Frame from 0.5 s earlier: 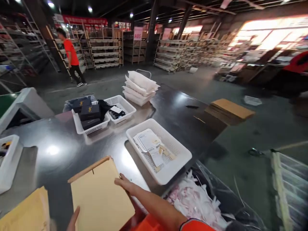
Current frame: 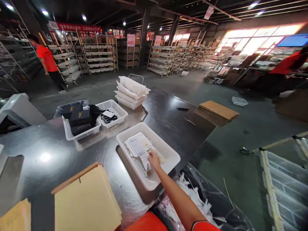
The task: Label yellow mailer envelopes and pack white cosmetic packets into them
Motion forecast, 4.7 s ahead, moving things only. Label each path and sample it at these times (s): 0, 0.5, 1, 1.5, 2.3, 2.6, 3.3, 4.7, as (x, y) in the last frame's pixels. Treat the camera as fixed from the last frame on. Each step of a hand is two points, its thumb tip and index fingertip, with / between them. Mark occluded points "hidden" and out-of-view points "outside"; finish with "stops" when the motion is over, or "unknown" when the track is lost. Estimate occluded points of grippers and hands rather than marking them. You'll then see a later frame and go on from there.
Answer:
strip of shipping labels on backing paper: (146, 160) (143, 168) (106, 219) outside outside outside outside outside
right hand: (147, 151)/(147, 153) (147, 154)/(146, 153) (117, 210)/(116, 214) unknown

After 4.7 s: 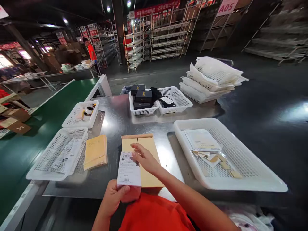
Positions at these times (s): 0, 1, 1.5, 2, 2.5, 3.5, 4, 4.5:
yellow mailer envelope: (142, 160) (142, 160) (142, 160) (142, 160) (142, 160) (207, 152) (201, 151) (201, 151)
strip of shipping labels on backing paper: (129, 175) (109, 199) (129, 180) (131, 179) (129, 179) (138, 182) (152, 195) (135, 175)
white shipping label: hidden (143, 154) (140, 162) (141, 169) (142, 169) (202, 154) stops
left hand: (130, 184)/(134, 183) (109, 192)/(110, 201) (130, 167)/(132, 169) (132, 167)/(133, 168) (129, 166)/(130, 168) (141, 172)/(139, 177) (152, 177)/(145, 189) (133, 158)/(136, 162)
right hand: (133, 153)/(131, 146) (148, 165)/(143, 161) (137, 172)/(137, 160) (139, 187)/(137, 165) (142, 195)/(140, 169) (188, 160)/(183, 153) (159, 164)/(160, 172) (255, 212)/(249, 211)

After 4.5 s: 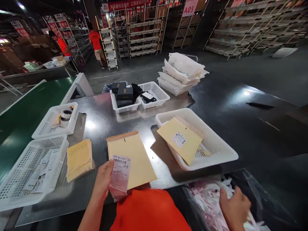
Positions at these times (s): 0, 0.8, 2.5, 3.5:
strip of shipping labels on backing paper: (120, 176) (136, 171) (79, 188) (119, 194)
left hand: (115, 160)/(120, 163) (121, 188)/(120, 197) (84, 164)/(88, 172) (120, 181)/(126, 185)
right hand: (219, 180)/(215, 180) (148, 141)/(149, 144) (126, 171)/(125, 168) (119, 182)/(113, 182)

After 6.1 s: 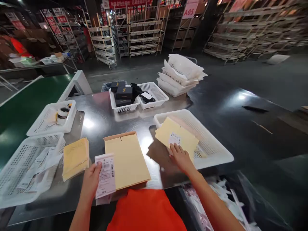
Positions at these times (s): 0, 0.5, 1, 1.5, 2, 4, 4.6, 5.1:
yellow mailer envelope: (127, 160) (127, 160) (127, 160) (127, 160) (127, 160) (186, 140) (177, 140) (177, 140)
strip of shipping labels on backing paper: (105, 176) (123, 164) (124, 189) (77, 207) (121, 185) (104, 180) (121, 172) (123, 184)
white shipping label: hidden hidden hidden (129, 145) (125, 159) hidden (177, 141) (177, 141)
left hand: (103, 161)/(105, 164) (122, 177)/(127, 175) (128, 179)/(132, 183) (80, 196)/(81, 196) (113, 168)/(116, 167) (103, 175)/(103, 175) (126, 177)/(129, 175) (125, 186)/(123, 196)
right hand: (170, 149)/(168, 144) (124, 160)/(121, 162) (125, 178)/(119, 181) (138, 154)/(133, 153) (123, 171)/(121, 162) (168, 133)/(167, 132) (128, 155)/(130, 148) (126, 165)/(129, 175)

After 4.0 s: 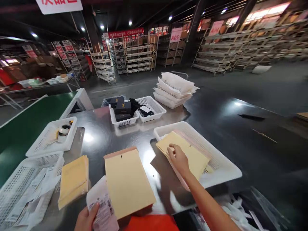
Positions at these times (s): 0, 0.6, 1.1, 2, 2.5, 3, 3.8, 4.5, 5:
yellow mailer envelope: (184, 155) (174, 158) (174, 158) (174, 158) (174, 158) (174, 158) hidden hidden hidden
yellow mailer envelope: (128, 182) (128, 182) (128, 182) (128, 182) (128, 182) (166, 136) (180, 154) stops
strip of shipping labels on backing paper: (103, 207) (121, 195) (123, 211) (116, 203) (114, 200) (78, 218) (122, 213) outside (120, 224)
white shipping label: hidden hidden hidden hidden (127, 182) (144, 172) (175, 154) stops
left hand: (102, 200)/(102, 201) (126, 202)/(130, 199) (125, 214)/(124, 226) (116, 190)/(117, 189) (111, 189)/(112, 187) (81, 203)/(58, 196) (122, 199)/(117, 212) outside (118, 224)/(119, 229)
right hand: (167, 148)/(166, 147) (128, 175)/(129, 167) (126, 187)/(130, 199) (124, 195)/(121, 182) (134, 216)/(123, 191) (191, 159)/(182, 147) (122, 197)/(123, 197) (130, 168)/(128, 169) (127, 186)/(123, 172)

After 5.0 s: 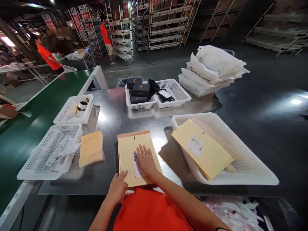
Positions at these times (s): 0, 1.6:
yellow mailer envelope: (139, 158) (209, 138)
strip of shipping labels on backing paper: (128, 192) (102, 174)
white shipping label: (138, 164) (201, 137)
left hand: (126, 191)/(127, 195) (93, 173)/(93, 167)
right hand: (136, 164)/(134, 152) (199, 147)/(196, 139)

